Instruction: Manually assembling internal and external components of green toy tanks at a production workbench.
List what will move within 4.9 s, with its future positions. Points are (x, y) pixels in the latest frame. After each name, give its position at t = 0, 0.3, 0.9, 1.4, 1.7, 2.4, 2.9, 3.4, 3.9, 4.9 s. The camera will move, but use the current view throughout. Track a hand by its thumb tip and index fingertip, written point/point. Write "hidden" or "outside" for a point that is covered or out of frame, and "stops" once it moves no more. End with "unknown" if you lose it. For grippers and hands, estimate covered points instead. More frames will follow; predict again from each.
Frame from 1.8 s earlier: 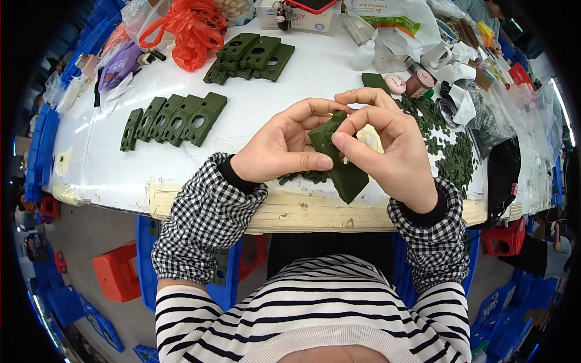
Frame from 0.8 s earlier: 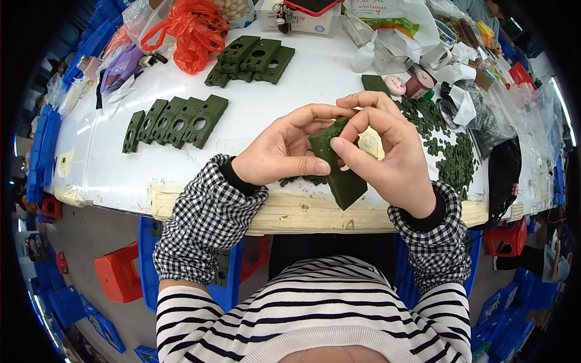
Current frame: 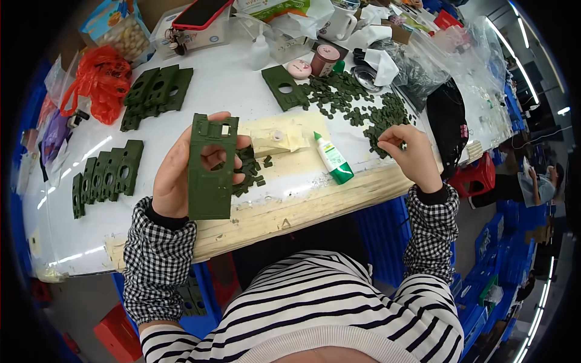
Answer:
green toy tank hull: (212, 167) (198, 155) (198, 151) (196, 129) (192, 124) (190, 132) (197, 137) (201, 138) (207, 141) (206, 145)
tiny green plastic part: hidden hidden hidden hidden hidden (330, 142) (306, 141) (277, 140) (260, 144) hidden
left hand: (179, 135)/(224, 114) (167, 125)/(208, 104) (164, 124)/(192, 107) (137, 118)/(197, 95) (115, 156)/(199, 98) (202, 147)/(202, 107) (206, 152)/(210, 112) (211, 158)/(215, 116) (221, 163)/(222, 111) (224, 168)/(223, 113)
right hand: (383, 144)/(385, 139) (378, 142)/(381, 136) (375, 135)/(378, 134) (374, 138)/(381, 132) (376, 135)/(376, 131) (339, 134)/(331, 130) (302, 136)/(291, 135) (283, 143)/(275, 133) (269, 146)/(269, 139) (252, 158)/(258, 154)

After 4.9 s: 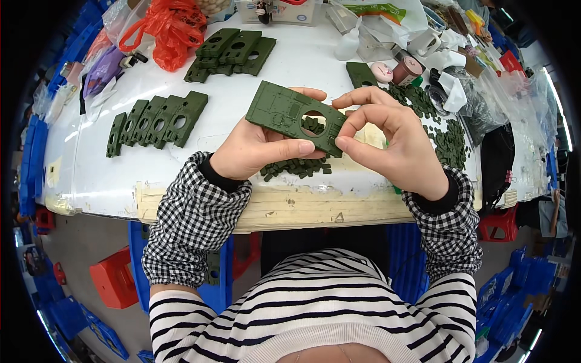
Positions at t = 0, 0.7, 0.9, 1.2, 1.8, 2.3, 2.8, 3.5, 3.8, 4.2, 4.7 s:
green toy tank hull: (297, 118) (296, 119) (297, 119) (297, 119) (297, 114) (298, 114) (297, 112) (296, 111) (293, 107) (295, 110) (298, 113)
right hand: (343, 145)/(348, 143) (344, 147)/(351, 142) (342, 147)/(352, 142) (344, 147)/(352, 141) (344, 150)/(350, 133) (344, 150)/(347, 133) (345, 146)/(347, 132) (345, 143)/(342, 129) (342, 147)/(338, 128) (352, 153)/(348, 129) (340, 165)/(339, 142)

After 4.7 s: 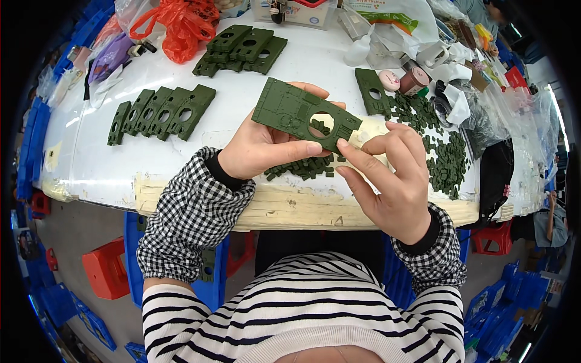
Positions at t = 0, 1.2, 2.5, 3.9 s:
green toy tank hull: (306, 115) (313, 129) (247, 111) hidden
green toy tank hull: (192, 112) (192, 112) (192, 112) (281, 74)
left hand: (316, 147)/(323, 89) (310, 155)/(338, 108) (243, 138)/(222, 95) (277, 101)/(256, 44)
right hand: (344, 170)/(345, 147) (367, 156)/(372, 130) (364, 111)/(355, 90) (412, 122)/(418, 120)

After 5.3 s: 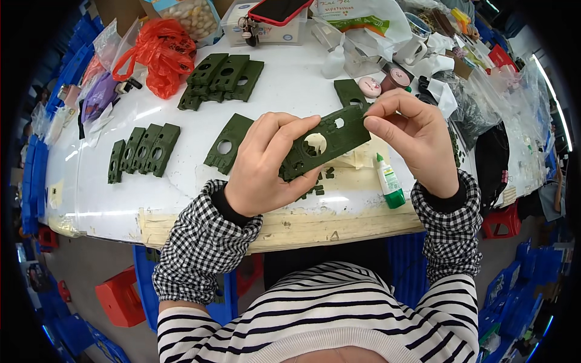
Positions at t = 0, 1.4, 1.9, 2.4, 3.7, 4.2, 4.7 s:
green toy tank hull: (325, 141) (325, 145) (325, 147) (329, 150) (305, 113) (330, 137) (340, 169)
tiny green plastic part: hidden hidden hidden hidden hidden (359, 156) (322, 148)
left hand: (309, 161)/(315, 118) (315, 164)/(318, 122) (315, 164)/(318, 123) (316, 166)/(321, 126) (297, 138)/(280, 92) (317, 165)/(307, 110) (325, 185)/(324, 129)
right hand: (369, 124)/(366, 121) (349, 128)/(352, 126) (351, 130)/(358, 129) (358, 122)/(360, 109) (327, 202)/(330, 199) (363, 162)/(365, 152) (333, 155)/(339, 145)

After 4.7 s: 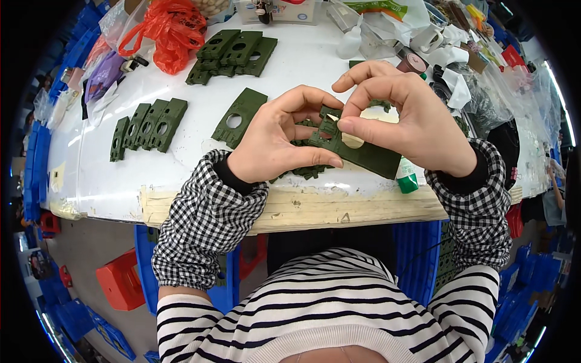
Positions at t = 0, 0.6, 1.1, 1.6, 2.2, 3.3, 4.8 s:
green toy tank hull: (357, 145) (356, 152) (355, 152) (354, 151) (342, 168) (328, 128) (323, 114)
tiny green plastic part: hidden hidden hidden hidden hidden (431, 135) (386, 148)
left hand: (339, 163)/(340, 105) (339, 169)/(344, 107) (338, 166)/(344, 107) (339, 166)/(344, 107) (332, 151)/(352, 106) (342, 155)/(343, 106) (335, 133)/(338, 88)
right hand: (350, 130)/(355, 121) (344, 141)/(349, 134) (343, 143)/(348, 137) (343, 143)/(351, 136) (368, 136)/(362, 100) (435, 139)/(438, 134) (395, 152)/(396, 146)

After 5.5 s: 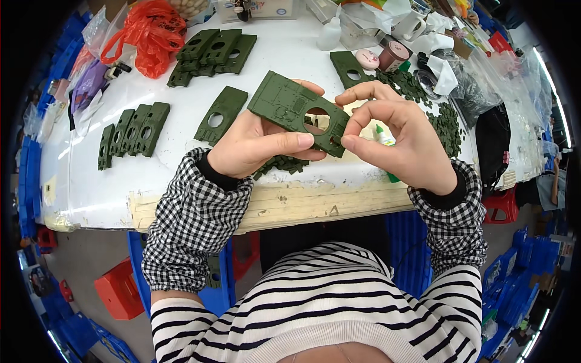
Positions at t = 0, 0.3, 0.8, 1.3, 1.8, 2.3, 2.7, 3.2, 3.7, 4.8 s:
green toy tank hull: (299, 113) (298, 113) (298, 113) (299, 114) (296, 103) (293, 99) (292, 98) (298, 109) (321, 143) (294, 106)
right hand: (349, 146)/(353, 143) (348, 146)/(353, 142) (345, 146)/(353, 140) (345, 144)/(356, 139) (347, 147)/(351, 126) (345, 137)/(346, 120) (344, 133)/(344, 119) (344, 148)/(363, 103) (350, 103)/(336, 88) (340, 147)/(352, 135)

